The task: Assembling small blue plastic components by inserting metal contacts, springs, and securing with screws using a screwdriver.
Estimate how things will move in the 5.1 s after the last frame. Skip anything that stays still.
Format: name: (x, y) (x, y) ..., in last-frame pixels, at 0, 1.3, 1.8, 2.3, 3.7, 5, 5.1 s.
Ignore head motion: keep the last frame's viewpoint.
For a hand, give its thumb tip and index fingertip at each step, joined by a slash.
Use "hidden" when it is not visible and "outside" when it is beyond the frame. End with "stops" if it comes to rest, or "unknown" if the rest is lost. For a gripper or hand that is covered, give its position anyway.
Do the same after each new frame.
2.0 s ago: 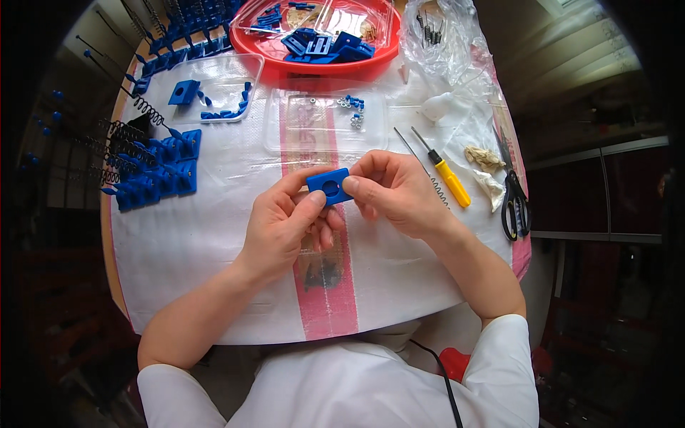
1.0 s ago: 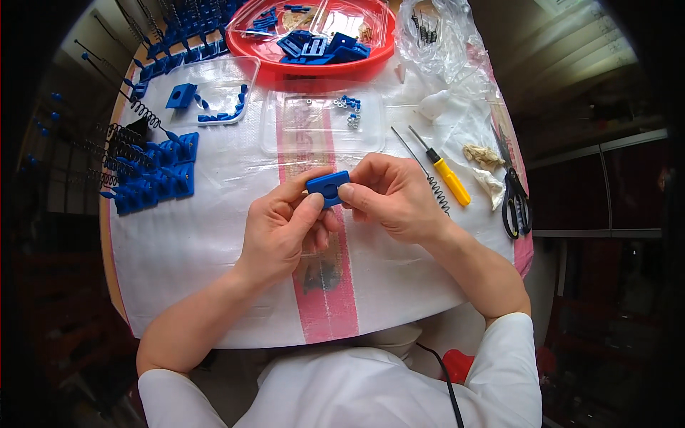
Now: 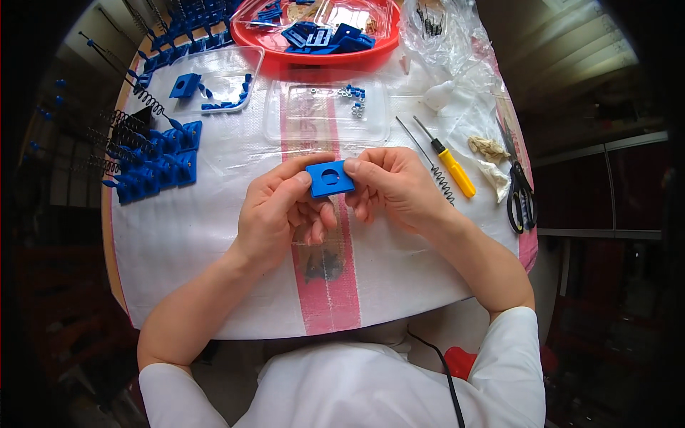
left hand: (304, 172)/(332, 161) (300, 171)/(334, 163) (320, 186)/(332, 162) stops
right hand: (349, 163)/(351, 182) (357, 154)/(346, 178) (347, 182)/(345, 181) (350, 185)/(354, 184) (355, 172)/(349, 175) stops

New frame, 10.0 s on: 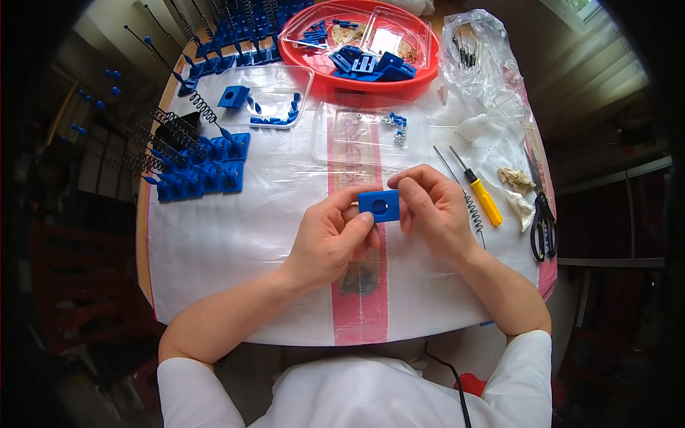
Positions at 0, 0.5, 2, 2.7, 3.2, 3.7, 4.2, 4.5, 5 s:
left hand: (370, 215)/(381, 192) (364, 205)/(367, 177) (367, 210)/(378, 203) (364, 205)/(372, 202) (365, 201)/(369, 191) (364, 203)/(362, 188) (360, 201)/(358, 189) (359, 203)/(356, 192) (364, 208)/(361, 201)
right hand: (400, 188)/(394, 194) (389, 203)/(388, 198) (388, 213)/(391, 210) (388, 213)/(388, 208) (390, 204)/(390, 199) (392, 200)/(392, 191) (393, 200)/(393, 188) (388, 204)/(392, 190) (386, 209)/(390, 200)

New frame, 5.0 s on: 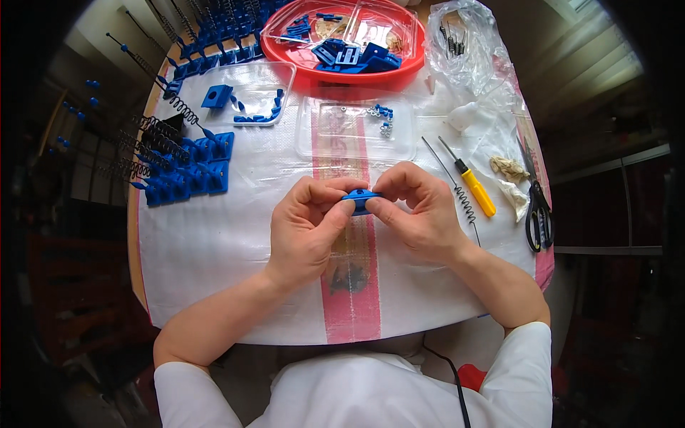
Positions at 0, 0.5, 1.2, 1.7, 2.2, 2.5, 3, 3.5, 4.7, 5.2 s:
blue plastic base with round recess: (362, 201) (357, 202) (362, 203) (366, 201) (365, 201) (363, 201) (360, 199) (360, 198) (364, 215) (363, 217)
left hand: (350, 204)/(346, 196) (349, 200)/(347, 187) (350, 200)/(355, 181) (349, 208)/(356, 182) (346, 207)/(357, 182) (345, 204)/(356, 182) (344, 200)/(353, 179) (345, 202)/(353, 177) (355, 209)/(366, 196) (355, 210)/(364, 199)
right hand: (373, 204)/(377, 194) (371, 198)/(374, 192) (378, 195)/(375, 187) (379, 194)/(378, 185) (378, 190)/(376, 186) (379, 185)/(375, 187) (382, 182)/(374, 186) (380, 189)/(375, 186) (379, 220)/(396, 222) (379, 221)/(396, 224)

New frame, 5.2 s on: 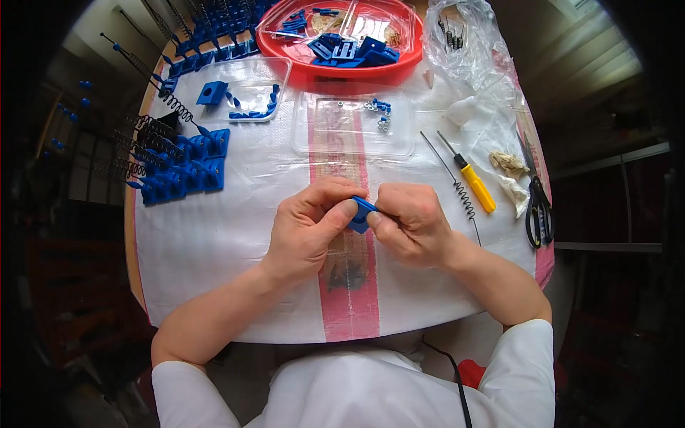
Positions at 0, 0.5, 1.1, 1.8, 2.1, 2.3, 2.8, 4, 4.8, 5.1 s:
left hand: (352, 206)/(361, 195) (350, 199)/(359, 181) (344, 192)/(349, 186) (346, 209)/(355, 225) (346, 214)/(346, 233) (347, 218)/(341, 237) (351, 218)/(346, 238) (351, 221)/(348, 239) (348, 212)/(349, 196) (349, 210)/(351, 195)
right hand: (377, 218)/(393, 221) (378, 209)/(389, 214) (379, 197)/(389, 207) (383, 203)/(390, 218) (381, 210)/(380, 221) (381, 212)/(375, 223) (380, 213)/(375, 226) (380, 215)/(379, 229) (373, 208)/(384, 195) (375, 205)/(378, 192)

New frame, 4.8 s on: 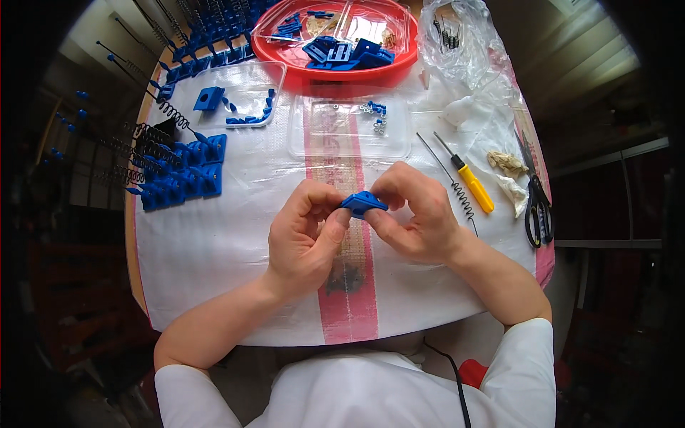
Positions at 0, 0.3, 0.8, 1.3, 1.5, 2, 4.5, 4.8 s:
blue plastic base with round recess: (363, 204) (357, 207) (356, 200) (357, 203) (355, 205) (349, 211) hidden (278, 269)

